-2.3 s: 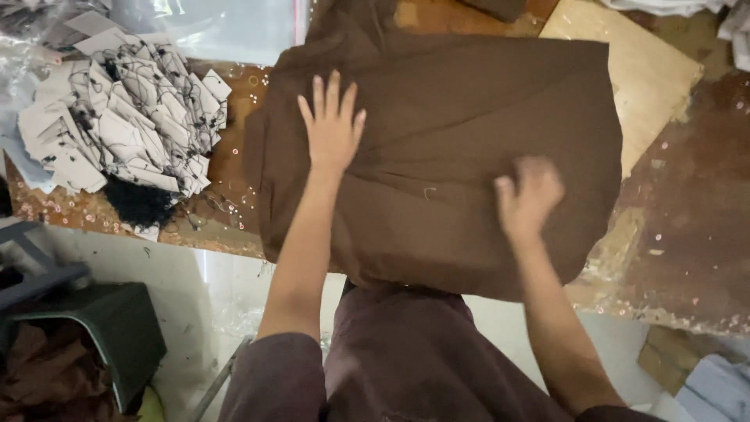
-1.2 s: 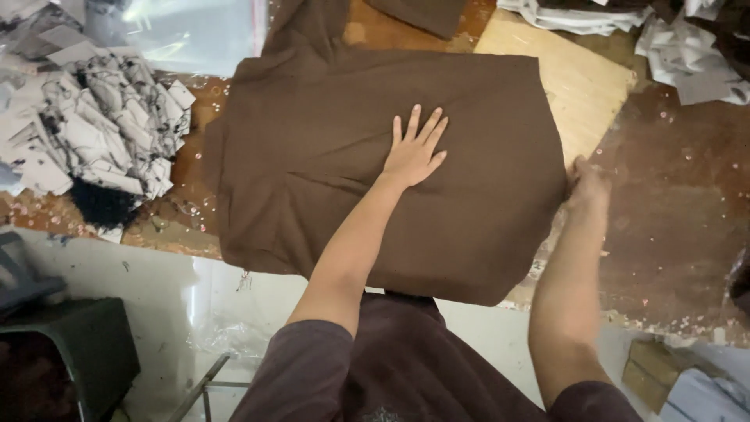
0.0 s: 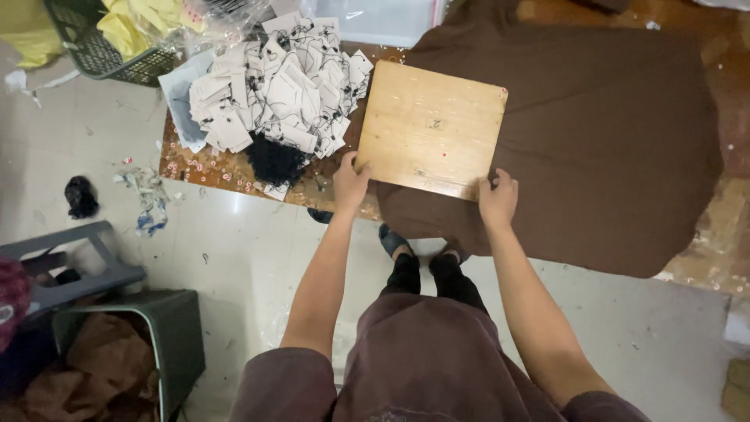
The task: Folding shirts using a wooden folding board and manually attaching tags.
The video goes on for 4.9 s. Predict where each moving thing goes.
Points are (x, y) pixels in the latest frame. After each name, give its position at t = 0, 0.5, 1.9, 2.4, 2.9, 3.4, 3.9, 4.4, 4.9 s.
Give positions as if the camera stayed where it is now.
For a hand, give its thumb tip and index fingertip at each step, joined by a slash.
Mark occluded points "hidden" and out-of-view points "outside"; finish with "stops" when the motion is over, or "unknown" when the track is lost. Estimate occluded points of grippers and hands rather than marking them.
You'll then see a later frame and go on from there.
brown collared shirt: (557, 141) (557, 141) (578, 141) (565, 131) (573, 123) (565, 121) (567, 115) (555, 146) (545, 145)
wooden folding board: (432, 129) (438, 125) (388, 112) stops
left hand: (367, 164)/(355, 153) (377, 162)/(364, 150) (443, 148)/(435, 122) (415, 196)/(410, 193) (452, 171)/(453, 152) (442, 120)/(435, 118) (487, 4)/outside (453, 104)/(446, 96) (444, 103)/(441, 104)
right hand: (486, 183)/(497, 173) (574, 281)/(580, 278) (599, 218)/(612, 207) (478, 235)/(500, 198) (708, 65)/(727, 53) (657, 162)/(679, 150) (663, 24)/outside (650, 158)/(655, 150) (560, 24)/(559, 17)

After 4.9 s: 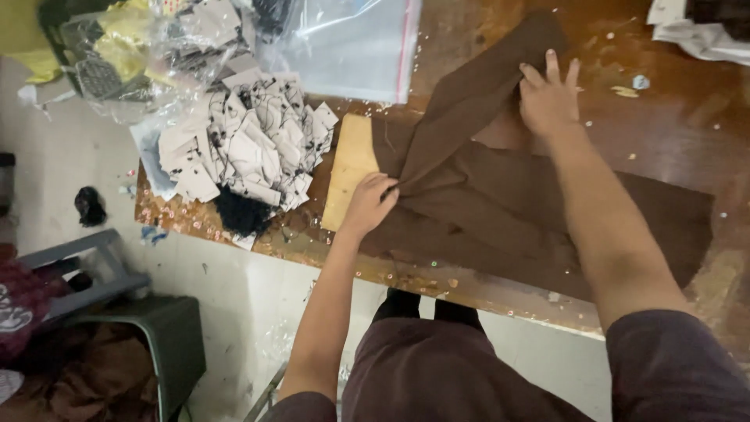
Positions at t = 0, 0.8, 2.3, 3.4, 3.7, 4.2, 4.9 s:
brown collared shirt: (516, 211) (523, 239) (530, 242) (552, 237) (543, 241) (525, 232) (520, 246)
left hand: (395, 187)/(396, 183) (310, 171)/(314, 172) (398, 237)/(393, 209) (648, 280)/(656, 257) (675, 315)/(665, 277) (657, 345)/(664, 300) (589, 303)/(564, 294)
right hand: (526, 97)/(527, 87) (491, 327)/(479, 320) (462, 243)/(467, 236) (716, 267)/(727, 241) (687, 254)/(691, 230) (678, 235)/(683, 220) (653, 270)/(643, 254)

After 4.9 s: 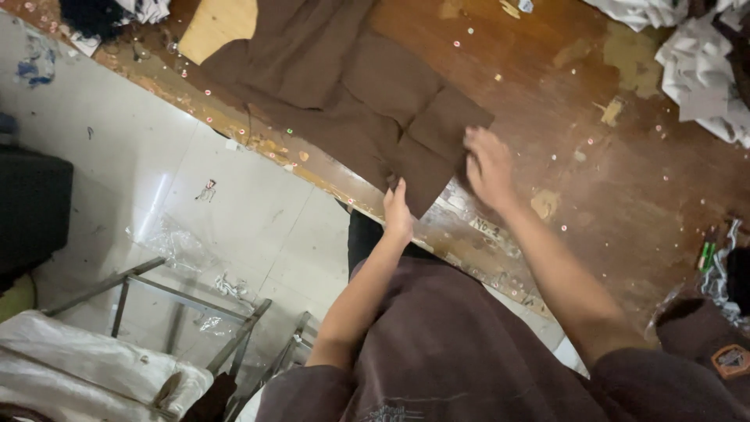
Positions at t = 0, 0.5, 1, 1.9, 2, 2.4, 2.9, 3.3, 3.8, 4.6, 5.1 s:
brown collared shirt: (357, 100) (316, 65) (248, 33) (266, 37) (279, 54) (305, 57) (309, 57) (288, 46) outside outside (307, 32)
wooden folding board: (219, 26) (219, 26) (219, 26) (353, 133) (360, 136) (386, 134) (491, 172) (504, 119) stops
left hand: (404, 175)/(395, 176) (395, 204)/(368, 157) (195, 48)/(205, 62) (252, 129)/(256, 121) (273, 141)/(274, 130) (284, 132)/(276, 126) (285, 120)/(278, 123) (266, 110)/(263, 118) outside outside outside
right hand: (467, 157)/(462, 137) (407, 142)/(406, 139) outside (351, 13)/(342, 9) (351, 36)/(343, 34) (376, 139)/(377, 143) (540, 199)/(547, 198) (340, 92)/(348, 60) (234, 17)/outside (247, 14)/outside (288, 75)/(308, 47)

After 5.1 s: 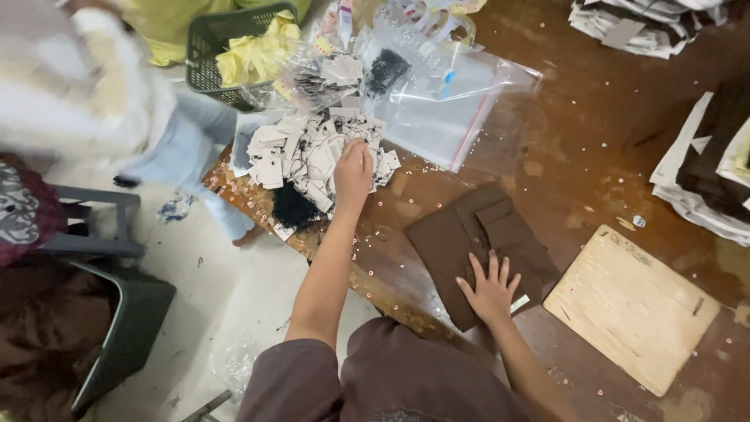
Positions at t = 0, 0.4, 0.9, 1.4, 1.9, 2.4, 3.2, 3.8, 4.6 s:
brown collared shirt: (480, 252) (492, 290) (493, 316) (491, 304) (465, 257) (482, 288) (488, 297) stops
white paper hang tag: hidden (455, 270) (500, 367) (598, 409) (577, 365) (572, 363) (552, 367) (537, 370) (518, 374)
left hand: (366, 150)/(369, 148) (453, 261)/(455, 261) (508, 350)/(513, 347) (523, 372)/(522, 354) (495, 309)/(493, 292) (500, 352)/(508, 336) (512, 348)/(515, 344) (495, 322)/(493, 314) (518, 361)/(527, 349)
right hand: (458, 279)/(472, 256) (466, 325)/(477, 295) (509, 353)/(500, 343) (635, 367)/(636, 377) (542, 375)/(543, 363) (530, 361)/(525, 363) (511, 346)/(504, 335) (538, 376)/(531, 363) (523, 360)/(523, 353)

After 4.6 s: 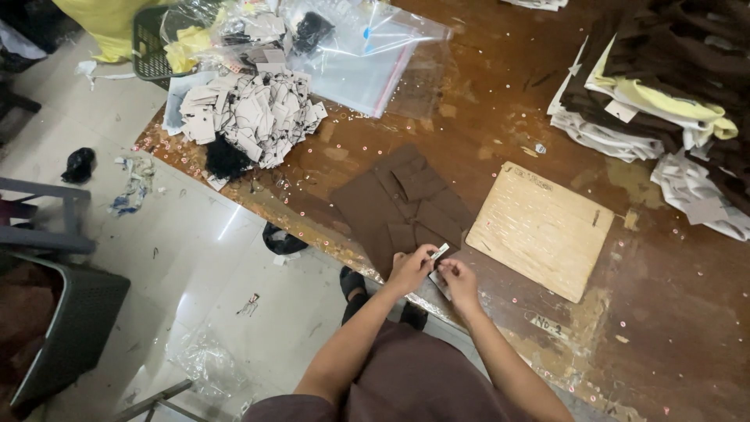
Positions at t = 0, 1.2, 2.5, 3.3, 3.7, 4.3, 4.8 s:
brown collared shirt: (402, 211) (402, 210) (401, 203) (426, 180) (426, 169) (496, 36) (505, 47)
white paper hang tag: (438, 282) (435, 274) (433, 266) (404, 192) (410, 177) (480, 51) (480, 51)
left hand: (430, 261)/(438, 250) (428, 257)/(436, 248) (431, 250)/(432, 243) (395, 219)/(389, 195) (416, 170)/(392, 158) (466, 44)/(459, 38) (413, 108)/(410, 87)
right hand: (441, 267)/(441, 263) (436, 258)/(434, 259) (435, 254)/(434, 254) (425, 214)/(434, 194) (450, 163)/(461, 174) (502, 50)/(516, 52) (466, 138)/(480, 120)

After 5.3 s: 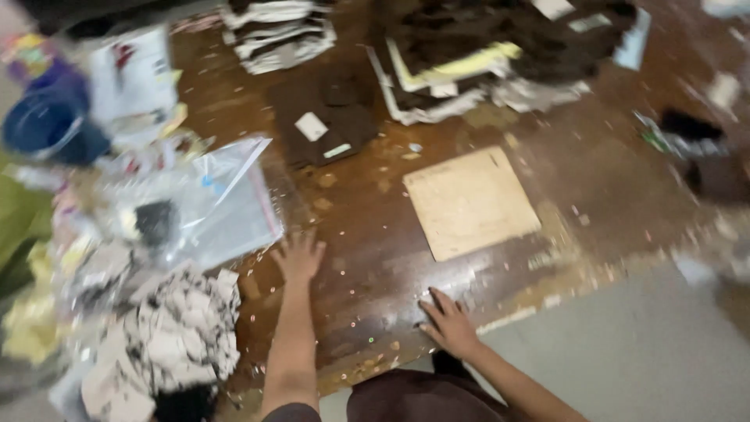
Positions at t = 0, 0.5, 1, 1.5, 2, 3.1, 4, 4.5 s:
brown collared shirt: hidden hidden outside outside outside (650, 369) (378, 270) (376, 238)
left hand: (321, 241)/(309, 228) outside outside outside outside (596, 346)/(593, 346) (304, 376)/(281, 365) (330, 227)/(321, 213)
right hand: (419, 324)/(419, 299) outside outside outside outside (729, 414)/(732, 405) (325, 288)/(318, 269) (411, 188)/(421, 172)

